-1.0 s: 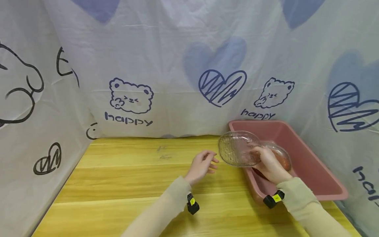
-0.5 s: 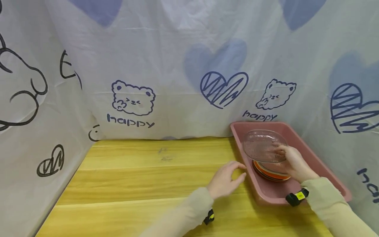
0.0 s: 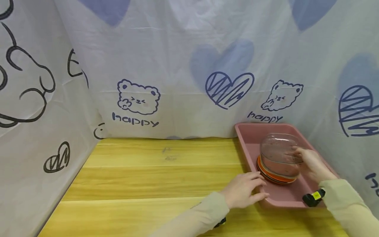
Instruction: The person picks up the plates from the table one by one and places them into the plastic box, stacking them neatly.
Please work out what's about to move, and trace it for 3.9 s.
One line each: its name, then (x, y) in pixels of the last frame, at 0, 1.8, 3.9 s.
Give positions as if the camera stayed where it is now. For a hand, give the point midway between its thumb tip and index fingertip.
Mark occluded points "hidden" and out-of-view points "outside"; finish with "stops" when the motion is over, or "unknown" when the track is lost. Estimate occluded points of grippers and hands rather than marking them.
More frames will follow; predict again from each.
clear plastic plate: (282, 149) (280, 159) (279, 160)
right hand: (284, 147) (288, 154) (294, 160)

